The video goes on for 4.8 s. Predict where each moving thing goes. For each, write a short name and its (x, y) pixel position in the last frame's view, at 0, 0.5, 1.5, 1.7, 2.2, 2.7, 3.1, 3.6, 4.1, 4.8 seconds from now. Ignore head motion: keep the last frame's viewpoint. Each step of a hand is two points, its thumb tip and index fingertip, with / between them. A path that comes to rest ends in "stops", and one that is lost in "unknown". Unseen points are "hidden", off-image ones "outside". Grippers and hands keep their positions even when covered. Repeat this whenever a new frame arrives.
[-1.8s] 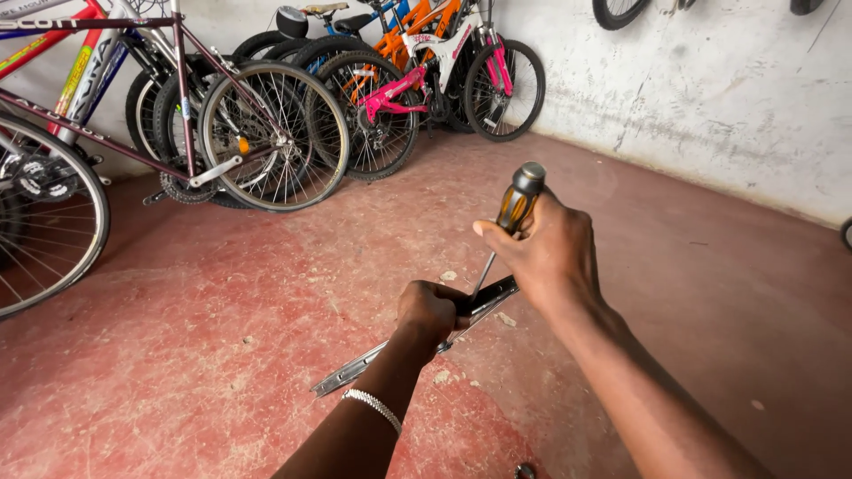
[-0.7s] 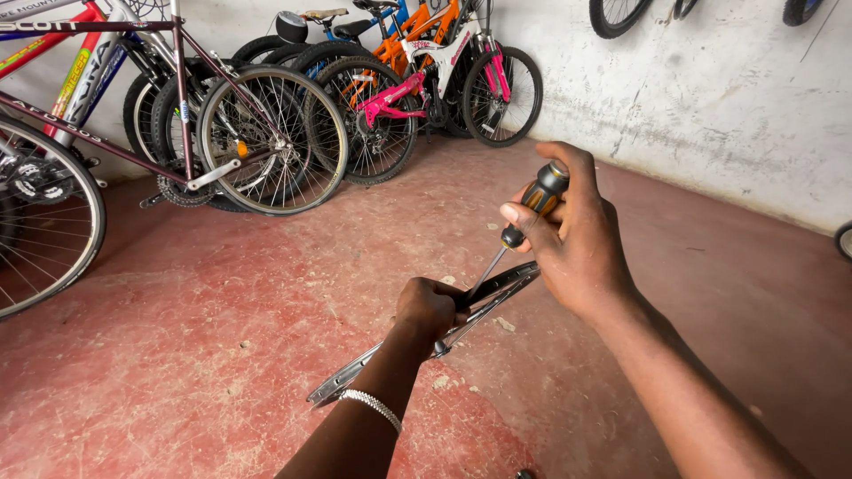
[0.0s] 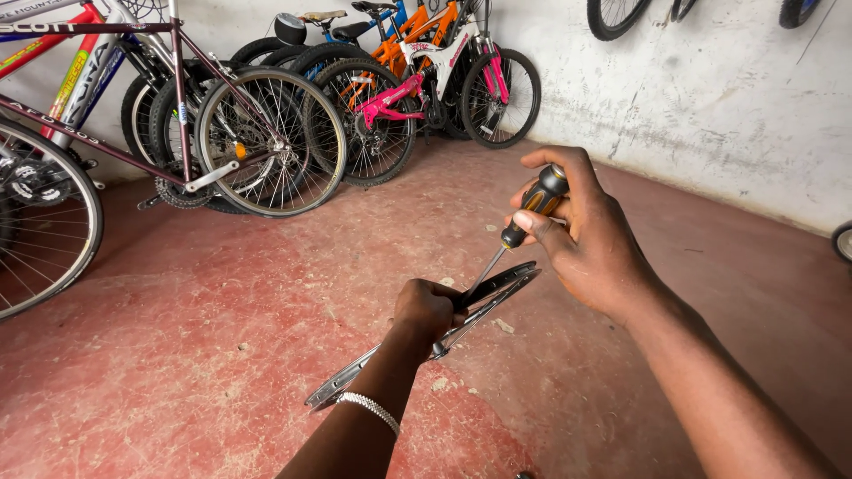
black and orange screwdriver: (515, 233) (502, 240) (508, 248) (520, 249) (507, 243) (498, 246) (535, 249) (553, 260) (557, 254) (526, 241)
bicycle wheel without tire: (430, 338) (432, 340) (433, 342) (436, 341) (428, 339) (424, 341) (413, 337) (395, 333) (394, 334) (413, 332)
left hand: (453, 313)/(465, 301) (458, 312)/(469, 306) (450, 313)/(468, 304) (462, 325)/(474, 312) (450, 319)/(461, 303) (441, 317)/(455, 305) (437, 318)/(436, 302) (409, 314)/(429, 309) (411, 317)/(430, 301) (420, 326)/(408, 306)
right hand: (534, 225)/(532, 162) (504, 244)/(491, 168) (509, 234)/(512, 194) (515, 217)/(549, 230) (506, 232)/(514, 188) (478, 224)/(530, 224) (561, 208)/(574, 236) (587, 225)/(596, 250) (594, 222)/(609, 235) (552, 203)/(580, 204)

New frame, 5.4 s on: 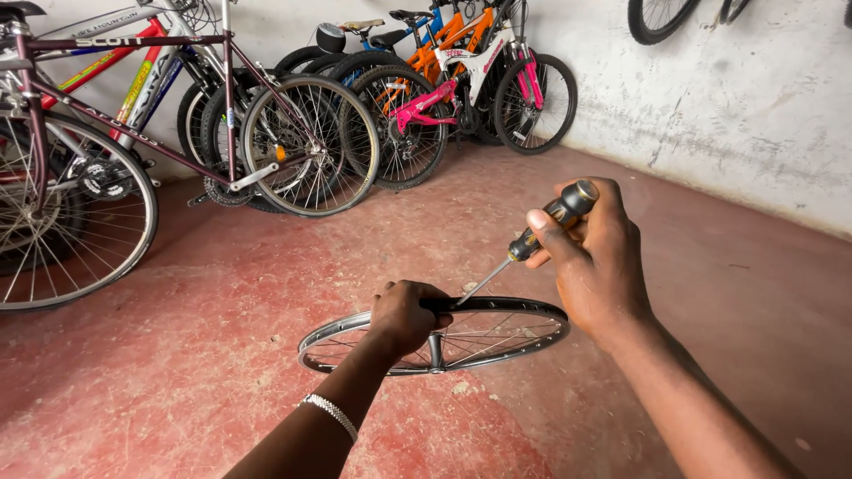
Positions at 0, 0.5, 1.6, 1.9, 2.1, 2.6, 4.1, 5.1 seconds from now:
black and orange screwdriver: (524, 246) (522, 247) (526, 246) (527, 242) (528, 240) (528, 243) (537, 245) (544, 245)
left hand: (451, 323)/(452, 307) (456, 323)/(461, 309) (473, 322)/(476, 309) (476, 321)/(476, 309) (478, 319)/(475, 308) (468, 317)/(468, 304) (480, 319)/(479, 308) (478, 318)/(487, 306)
right hand: (541, 213)/(561, 196) (512, 218)/(559, 206) (526, 223)/(567, 202) (532, 231)/(594, 130) (539, 228)/(577, 133) (535, 228)/(578, 162) (531, 228)/(574, 181) (542, 212)/(590, 209)

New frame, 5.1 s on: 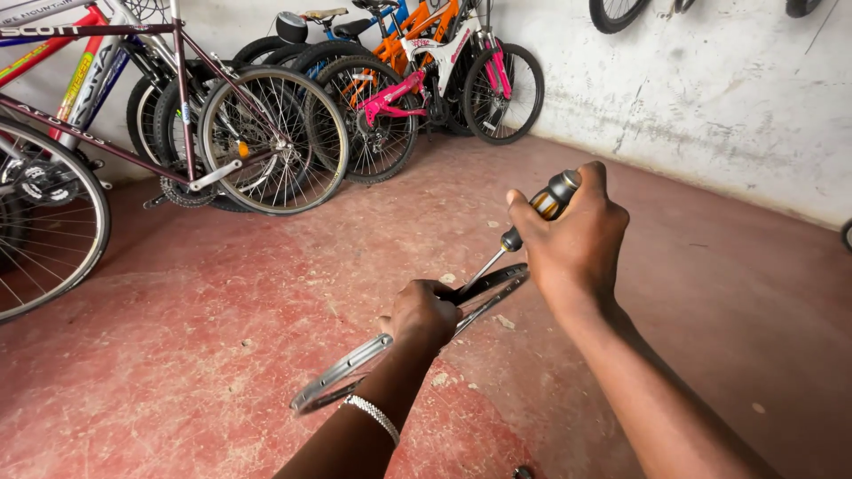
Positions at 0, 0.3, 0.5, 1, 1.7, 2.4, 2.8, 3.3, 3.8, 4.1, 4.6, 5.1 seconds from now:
black and orange screwdriver: (515, 236) (509, 226) (507, 228) (489, 232) (530, 220) (528, 229) (525, 228) (514, 227) (508, 234) (508, 233) (516, 241) (517, 241)
bicycle wheel without tire: (419, 339) (421, 332) (418, 333) (417, 330) (404, 340) stops
left hand: (454, 311)/(463, 299) (455, 306)/(449, 292) (450, 311)/(441, 292) (446, 306)/(439, 288) (454, 312)/(447, 288) (450, 307)/(444, 287) (449, 306)/(443, 286) (447, 305)/(441, 283) (451, 307)/(443, 283) (447, 306)/(439, 284) (461, 317)/(457, 296) (453, 314)/(450, 290)
right hand: (512, 202)/(559, 198) (523, 205)/(550, 142) (519, 209)/(533, 170) (487, 208)/(519, 181) (559, 175)/(583, 178) (535, 192)/(577, 206) (533, 194)/(568, 206) (521, 199)/(561, 156) (512, 203)/(564, 194) (527, 206)/(561, 160) (519, 200)/(566, 211) (535, 218)/(549, 189)

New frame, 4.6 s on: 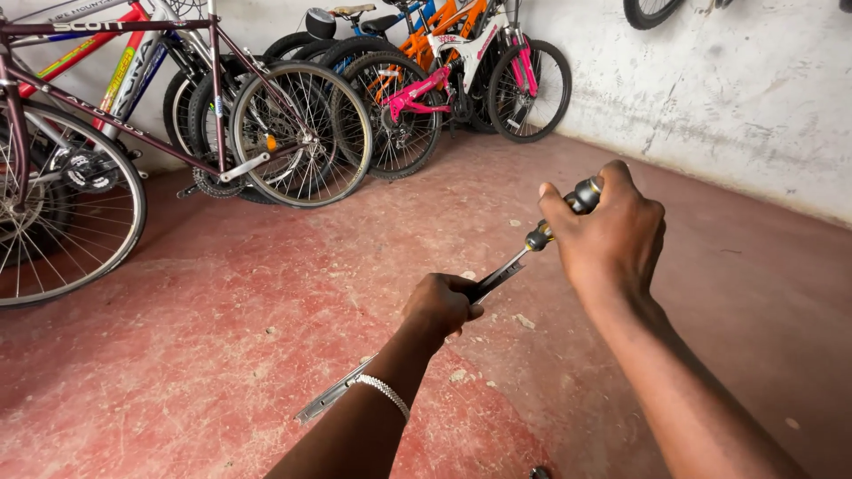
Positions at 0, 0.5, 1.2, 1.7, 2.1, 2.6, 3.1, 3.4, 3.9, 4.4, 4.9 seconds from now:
black and orange screwdriver: (539, 236) (540, 235) (547, 241) (544, 241) (546, 242) (545, 239) (547, 231) (550, 212) (549, 212) (539, 212) (545, 218)
bicycle wheel without tire: (422, 338) (417, 335) (419, 338) (417, 338) (418, 335) (421, 338) (422, 324) (434, 319) stops
left hand: (478, 311)/(475, 291) (470, 308)/(468, 284) (466, 314)/(477, 295) (468, 303)/(464, 282) (470, 306)/(464, 285) (471, 306)/(463, 284) (461, 288)/(454, 268) (458, 286)/(441, 280) (454, 298)/(457, 284) (464, 303)/(466, 286) (466, 302)/(468, 286)
right hand: (544, 194)/(592, 206) (560, 212)/(575, 183) (576, 235)/(569, 191) (560, 226)/(577, 201) (560, 202)/(599, 235) (564, 208)/(582, 211) (551, 217)/(572, 214) (564, 196)/(577, 194) (558, 188)/(575, 178) (538, 195)/(568, 175) (542, 201)/(577, 190)

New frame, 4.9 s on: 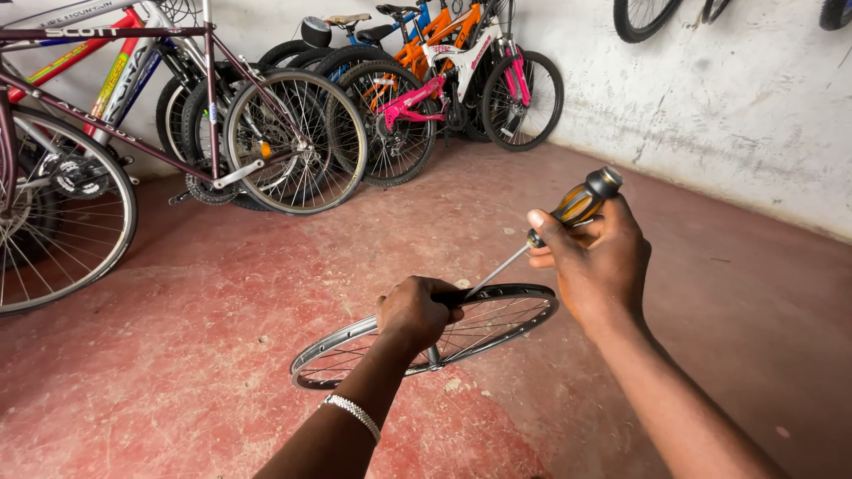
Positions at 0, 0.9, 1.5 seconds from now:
right hand: (538, 218)/(572, 207) (516, 217)/(549, 148) (538, 208)/(568, 129)

